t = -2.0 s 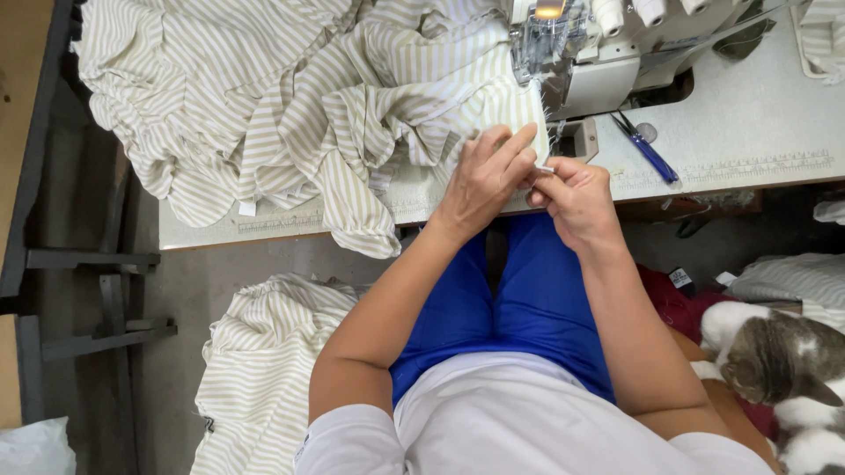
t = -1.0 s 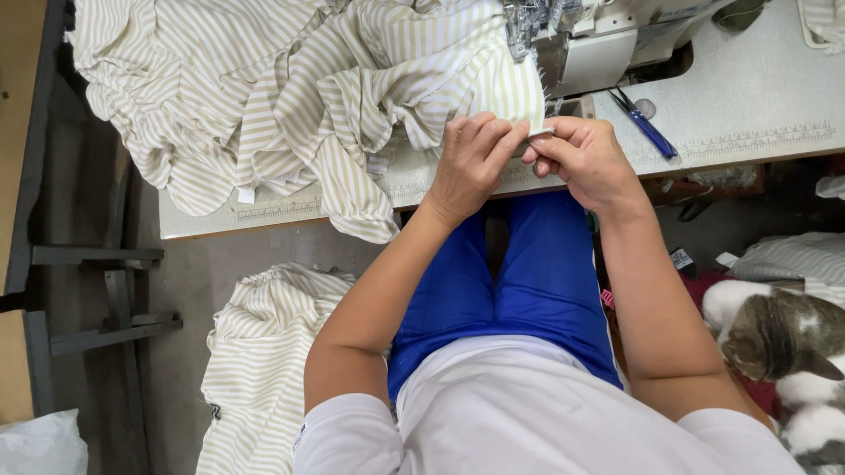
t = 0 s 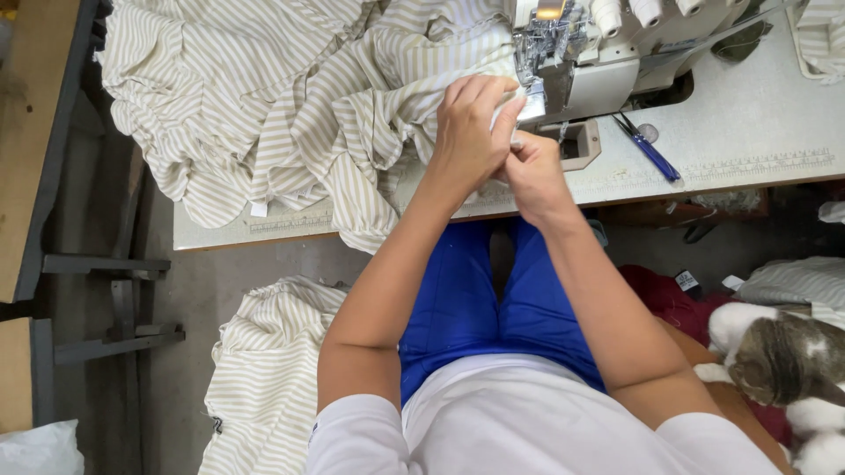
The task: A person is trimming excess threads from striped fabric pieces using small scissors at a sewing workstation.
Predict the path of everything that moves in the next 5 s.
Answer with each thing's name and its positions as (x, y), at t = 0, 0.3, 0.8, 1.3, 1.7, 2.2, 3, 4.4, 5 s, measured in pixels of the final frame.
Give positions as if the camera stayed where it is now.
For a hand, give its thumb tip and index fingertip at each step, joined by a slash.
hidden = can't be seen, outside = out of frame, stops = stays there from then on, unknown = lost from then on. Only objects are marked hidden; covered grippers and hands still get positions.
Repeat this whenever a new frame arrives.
beige and white striped garment: (416, 95) (402, 78) (390, 79) (379, 92) (360, 106) (351, 108) (375, 111) (389, 148) (353, 205)
blue thread snips: (647, 148) (647, 148) (652, 137) (650, 163) (578, 188) (508, 120) hidden (449, 225) (436, 282)
left hand: (518, 107)/(511, 103) (474, 75)/(491, 77) (454, 70)/(474, 53) (434, 79)/(448, 63) (422, 101)/(434, 112) (405, 103)/(418, 104) (428, 80)/(426, 83) (393, 254)/(394, 244) (355, 302)/(365, 301)
right hand: (487, 144)/(497, 165) (486, 168)/(475, 161) (643, 157)/(657, 134) (662, 180)/(668, 175) (572, 192)/(590, 167) (511, 127)/(521, 96) (520, 110)/(530, 77) (434, 215)/(445, 225) (433, 287)/(436, 280)

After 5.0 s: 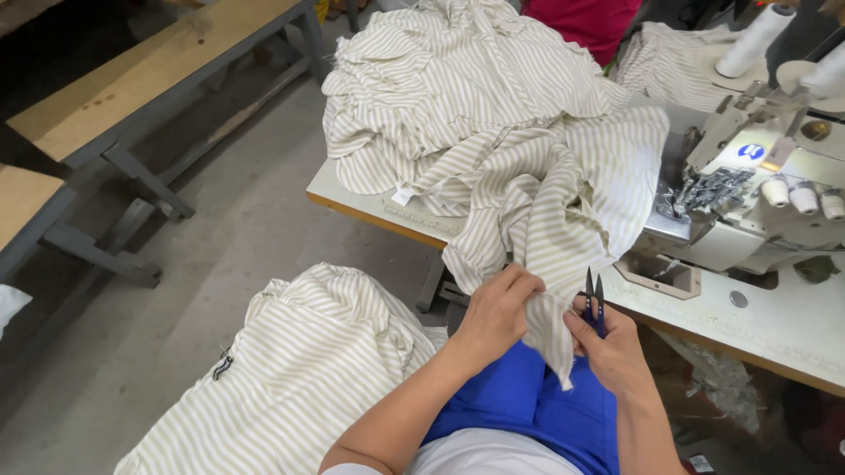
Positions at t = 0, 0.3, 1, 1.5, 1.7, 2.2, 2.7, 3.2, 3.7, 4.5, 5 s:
beige and white striped garment: (554, 218) (551, 211) (541, 228) (535, 227) (537, 228) (530, 229) (541, 229) (540, 229) (540, 228) stops
blue thread snips: (595, 306) (579, 288) (570, 279) (566, 280) (572, 270) (660, 268) (590, 309) (590, 307) (591, 300) (592, 309) (609, 288)
left hand: (518, 290)/(537, 290) (514, 273)/(524, 278) (515, 274)/(526, 279) (517, 272)/(526, 276) (525, 288)/(524, 290) (543, 284)/(547, 277) (570, 289)/(568, 267) (573, 292)/(571, 269) (572, 291)/(570, 270) (568, 304)/(577, 283) (553, 307)/(567, 273)
right hand: (567, 317)/(569, 314) (548, 301)/(551, 303) (557, 281)/(553, 276) (547, 287)/(548, 281) (552, 276)/(547, 269) (637, 261)/(625, 253) (582, 307)/(589, 305) (584, 302)/(588, 304) (596, 301)/(594, 304) (581, 299)/(580, 306) (589, 293)/(594, 302)

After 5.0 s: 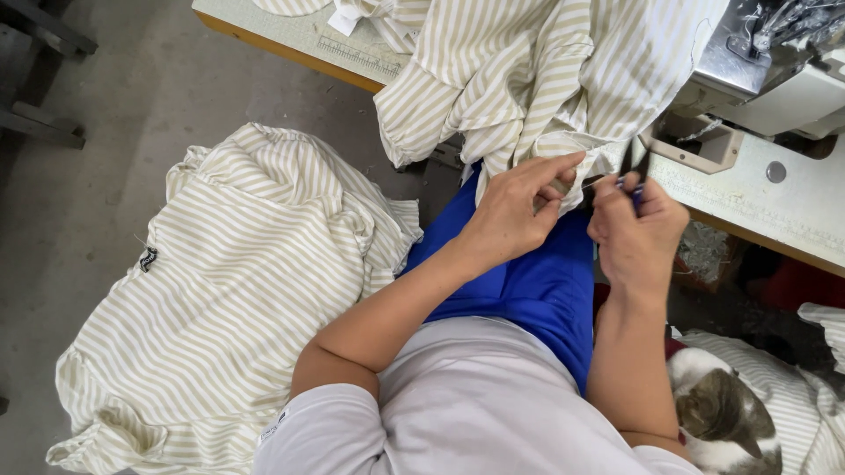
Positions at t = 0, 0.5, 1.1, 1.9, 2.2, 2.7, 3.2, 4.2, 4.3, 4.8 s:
beige and white striped garment: (554, 73) (551, 81) (551, 85) (545, 90) (547, 87) (553, 82) (557, 82) (554, 75) stops
blue thread snips: (634, 177) (600, 185) (565, 194) (553, 198) (532, 176) (579, 154) (601, 154) (553, 181) stops
left hand: (553, 200)/(582, 157) (508, 198)/(530, 183) (494, 203)/(519, 196) (481, 194)/(486, 193) (522, 213)/(481, 185) (482, 174)/(498, 161) (515, 180)/(515, 174) (524, 179)/(527, 179) (526, 186)/(528, 185) (526, 192)/(525, 187)
right hand: (605, 183)/(610, 196) (844, 242)/(840, 258) (536, 203)/(544, 209) (519, 201)/(525, 193) (502, 175)/(510, 170) (542, 157)/(542, 167) (561, 162)/(561, 163) (538, 193)/(538, 166) (540, 194)/(541, 173) (534, 193)/(539, 188)

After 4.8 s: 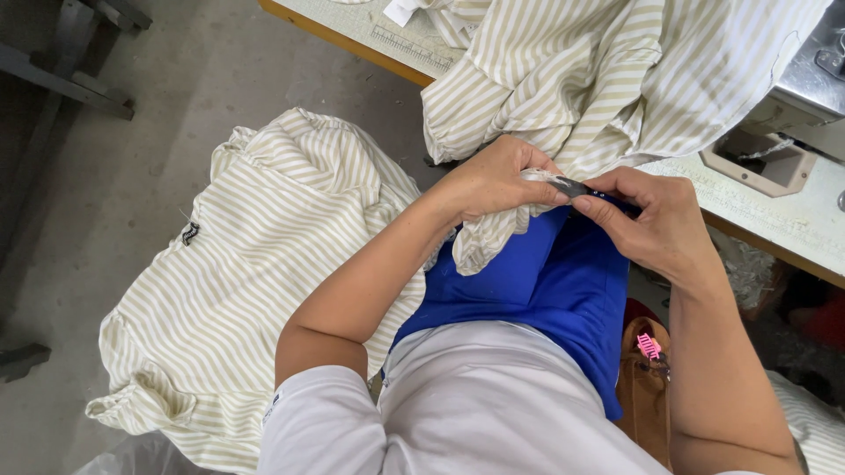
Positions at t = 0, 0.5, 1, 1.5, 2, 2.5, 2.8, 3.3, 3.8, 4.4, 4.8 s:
blue thread snips: (594, 194) (592, 190) (590, 176) (621, 180) (635, 142) (644, 199) (642, 191) (649, 198) (662, 189) (641, 205) (640, 210)
left hand: (571, 199)/(569, 194) (568, 197)/(568, 192) (570, 195)/(570, 190) (544, 195)/(531, 204) (572, 217)/(585, 210) (614, 175)/(615, 134) (624, 173)/(626, 133) (623, 174)/(627, 134) (627, 176)/(627, 136) (623, 177)/(621, 139) (619, 170)/(618, 135)
right hand: (579, 200)/(583, 195) (568, 197)/(572, 187) (583, 184)/(586, 179) (625, 187)/(612, 185) (606, 130)/(609, 123) (655, 210)/(644, 184) (642, 194)/(644, 180) (644, 190)/(649, 185) (665, 191)/(657, 185) (637, 202)/(643, 197) (636, 202)/(641, 199)

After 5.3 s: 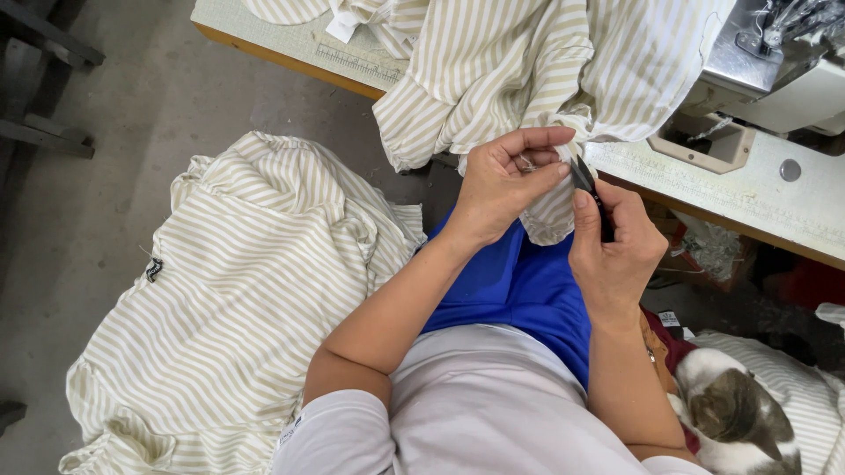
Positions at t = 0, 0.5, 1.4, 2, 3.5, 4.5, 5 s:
blue thread snips: (593, 195) (593, 197) (613, 187) (607, 179) (598, 188) (656, 160) (645, 166)
left hand: (568, 168)/(563, 132) (568, 170)/(564, 130) (563, 183)/(581, 144) (548, 184)/(571, 149) (544, 185)/(553, 136) (544, 189)/(555, 142) (542, 204)/(571, 158)
right hand: (586, 188)/(591, 185) (583, 188)/(591, 188) (585, 178)/(585, 175) (585, 178)/(583, 178) (563, 178)/(567, 177) (618, 161)/(609, 173) (607, 166)/(597, 181)

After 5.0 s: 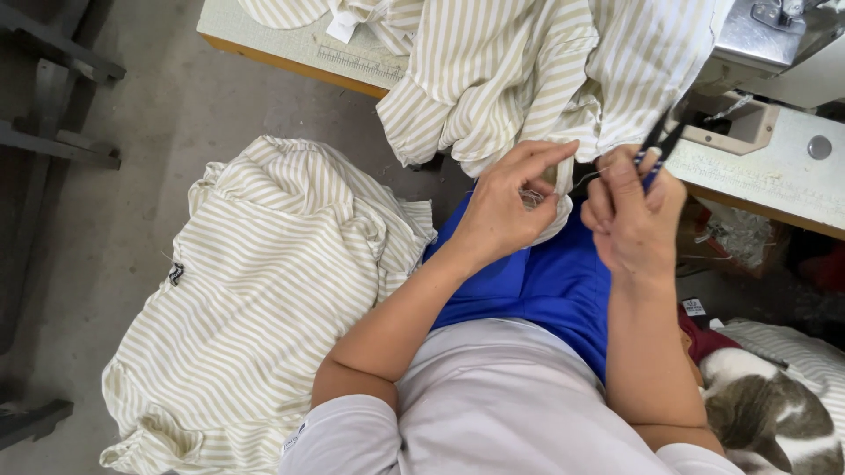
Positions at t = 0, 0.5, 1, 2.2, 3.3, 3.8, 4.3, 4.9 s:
beige and white striped garment: (557, 77) (556, 75) (560, 75) (567, 71) (564, 52) (559, 45) stops
blue thread snips: (656, 153) (753, 163) (604, 199) (700, 148) (603, 171) stops
left hand: (551, 196)/(578, 148) (528, 191)/(556, 145) (524, 177)/(549, 131) (583, 161)/(565, 173) (587, 122)/(566, 115) (575, 121)/(557, 113) stops
right hand: (615, 156)/(606, 171) (728, 161)/(722, 160) (564, 198)/(575, 183) (648, 146)/(639, 154) (595, 169)/(582, 154) (589, 170)/(577, 153) stops

